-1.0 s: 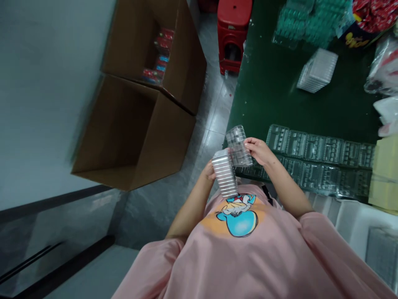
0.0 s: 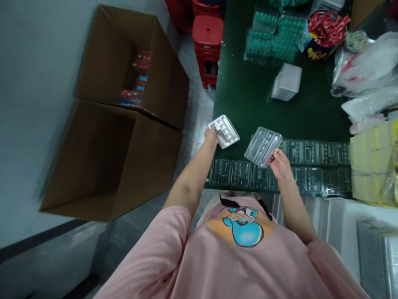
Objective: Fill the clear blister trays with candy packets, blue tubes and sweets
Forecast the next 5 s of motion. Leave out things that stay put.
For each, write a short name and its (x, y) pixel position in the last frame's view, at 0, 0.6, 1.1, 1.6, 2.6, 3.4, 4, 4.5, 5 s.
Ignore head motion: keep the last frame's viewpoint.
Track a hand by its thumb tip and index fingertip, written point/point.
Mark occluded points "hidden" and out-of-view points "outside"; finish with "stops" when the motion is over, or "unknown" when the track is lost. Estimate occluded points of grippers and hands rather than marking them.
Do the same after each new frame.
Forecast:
stack of clear blister trays: (220, 150) (237, 107) (237, 107) (237, 107) (237, 107) (235, 107) (248, 140) (272, 152) (306, 158)
clear blister tray: (263, 147) (254, 152) (255, 155) (249, 143) (240, 143) stops
right hand: (273, 151)/(275, 153) (255, 158)/(251, 157) (254, 161)/(253, 160) (255, 144)/(257, 142) (246, 150)/(244, 143) (240, 115)/(243, 109) (254, 145)/(253, 144) (275, 158)/(273, 155) (299, 163)/(295, 160)

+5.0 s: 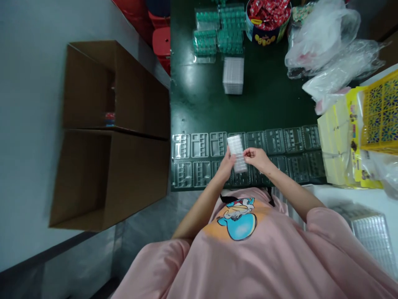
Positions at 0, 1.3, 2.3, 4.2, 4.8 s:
stack of clear blister trays: (237, 154) (229, 117) (218, 109) stops
clear blister tray: hidden (263, 127) (269, 116) (272, 107) (286, 107)
left hand: (236, 153)/(235, 146) (239, 127)/(227, 115) (262, 121)/(264, 118) unknown
right hand: (243, 159)/(242, 156) (268, 133)/(267, 130) (263, 123)/(263, 122) (279, 109)/(281, 107) (281, 120)/(283, 112)

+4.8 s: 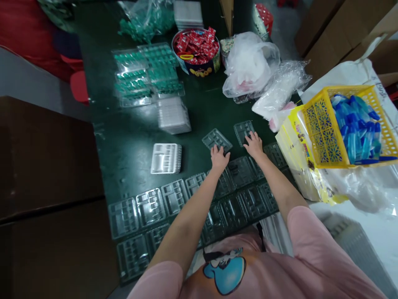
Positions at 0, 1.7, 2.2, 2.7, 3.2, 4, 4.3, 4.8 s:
stack of clear blister trays: (166, 159) (174, 160) (171, 179) (161, 197) (162, 204) (155, 194) (164, 188) (173, 188)
clear blister tray: (245, 133) (264, 134) stops
clear blister tray: (217, 142) (246, 141) stops
clear blister tray: hidden hidden hidden hidden hidden (214, 151) (216, 149) (227, 149)
left hand: (228, 154)/(222, 147) (169, 170)/(171, 167) (175, 188)/(175, 176) (177, 211)/(176, 190) (172, 214)/(174, 197) (162, 202)/(160, 197) (172, 195)/(168, 191) (187, 195)/(179, 188)
right hand: (244, 146)/(244, 137) (186, 161)/(187, 159) (179, 189)/(185, 183) (172, 209)/(176, 198) (168, 217)/(173, 203) (223, 151)/(223, 146) (219, 163)/(216, 154) (216, 165)/(212, 161)

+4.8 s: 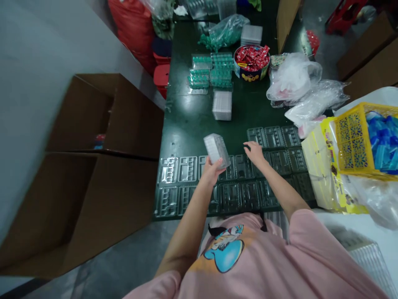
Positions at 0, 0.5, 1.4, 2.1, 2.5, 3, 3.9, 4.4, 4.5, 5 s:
stack of clear blister trays: (217, 150) (211, 153) (203, 147) (211, 139) (201, 141) (196, 146) (208, 146) (189, 154) (185, 156) (194, 154)
clear blister tray: hidden hidden (215, 143) (219, 138) (221, 135) (238, 143) stops
clear blister tray: hidden hidden hidden hidden hidden hidden hidden (213, 139) (217, 137) (221, 143)
left hand: (223, 160)/(217, 156) (218, 162)/(213, 158) (209, 154)/(206, 151) (220, 147)/(214, 144) (206, 147)/(203, 146) (201, 150)/(197, 150) (217, 153)/(212, 152) (197, 156)/(193, 156) (193, 157)/(189, 158) (201, 157)/(197, 158)
right hand: (245, 149)/(242, 146) (217, 165)/(218, 160) (224, 152)/(224, 147) (218, 150)/(216, 146) (227, 145)/(225, 140) (244, 142)/(245, 136) (216, 159)/(216, 156) (222, 148)/(222, 145) (224, 145)/(224, 142) (229, 153)/(227, 148)

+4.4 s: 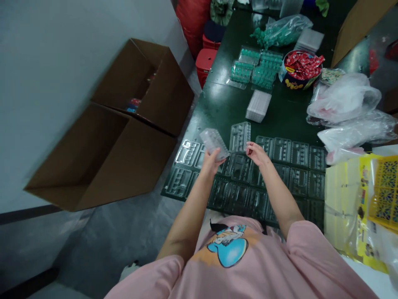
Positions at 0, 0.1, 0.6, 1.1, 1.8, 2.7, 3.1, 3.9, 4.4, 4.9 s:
stack of clear blister trays: (214, 144) (210, 144) (219, 145) (229, 144) (230, 144) (188, 136) (193, 133) (192, 136) (196, 137) (192, 134)
clear blister tray: (240, 136) (243, 135) (244, 141) (245, 141) (245, 141) (245, 141) (242, 140) (244, 144) stops
clear blister tray: hidden hidden hidden hidden hidden (217, 133) (217, 133) (221, 133) (227, 137) (226, 137)
left hand: (222, 149)/(216, 147) (218, 148)/(212, 147) (225, 150)/(219, 149) (237, 152)/(231, 151) (232, 153)/(229, 150) (190, 139)/(189, 139) (195, 137)/(194, 137) (193, 139)/(192, 139) (198, 141)/(197, 141) (196, 141)/(196, 141)
right hand: (246, 147)/(247, 145) (248, 145)/(249, 142) (249, 153)/(248, 148) (234, 158)/(233, 155) (231, 158)/(231, 154) (232, 142)/(234, 137) (228, 142)/(233, 135) (218, 145)/(220, 139) (222, 144)/(224, 140) (195, 146)/(198, 143)

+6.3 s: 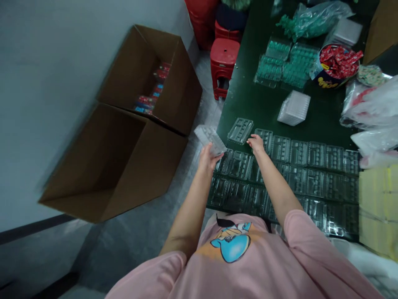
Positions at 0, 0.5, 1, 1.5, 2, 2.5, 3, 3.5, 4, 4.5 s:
stack of clear blister trays: (210, 140) (216, 140) (222, 139) (220, 139) (218, 138) (206, 137) (209, 135) (200, 135) (210, 132) (212, 133)
clear blister tray: hidden hidden hidden hidden hidden hidden hidden hidden (231, 121) (241, 118)
left hand: (212, 143)/(211, 143) (218, 144)/(217, 144) (227, 144)/(224, 144) (225, 144)/(223, 144) (223, 143)/(222, 143) (209, 141)/(209, 142) (215, 140)/(213, 140) (203, 139)/(204, 139) (212, 135)/(213, 135) (214, 136)/(214, 136)
right hand: (249, 140)/(251, 135) (239, 148)/(238, 144) (226, 146)/(226, 143) (224, 149)/(223, 145) (221, 148)/(221, 145) (216, 143)/(216, 139) (214, 144)/(215, 140) (221, 131)/(224, 127) (218, 136)/(219, 131) (237, 129)/(238, 122)

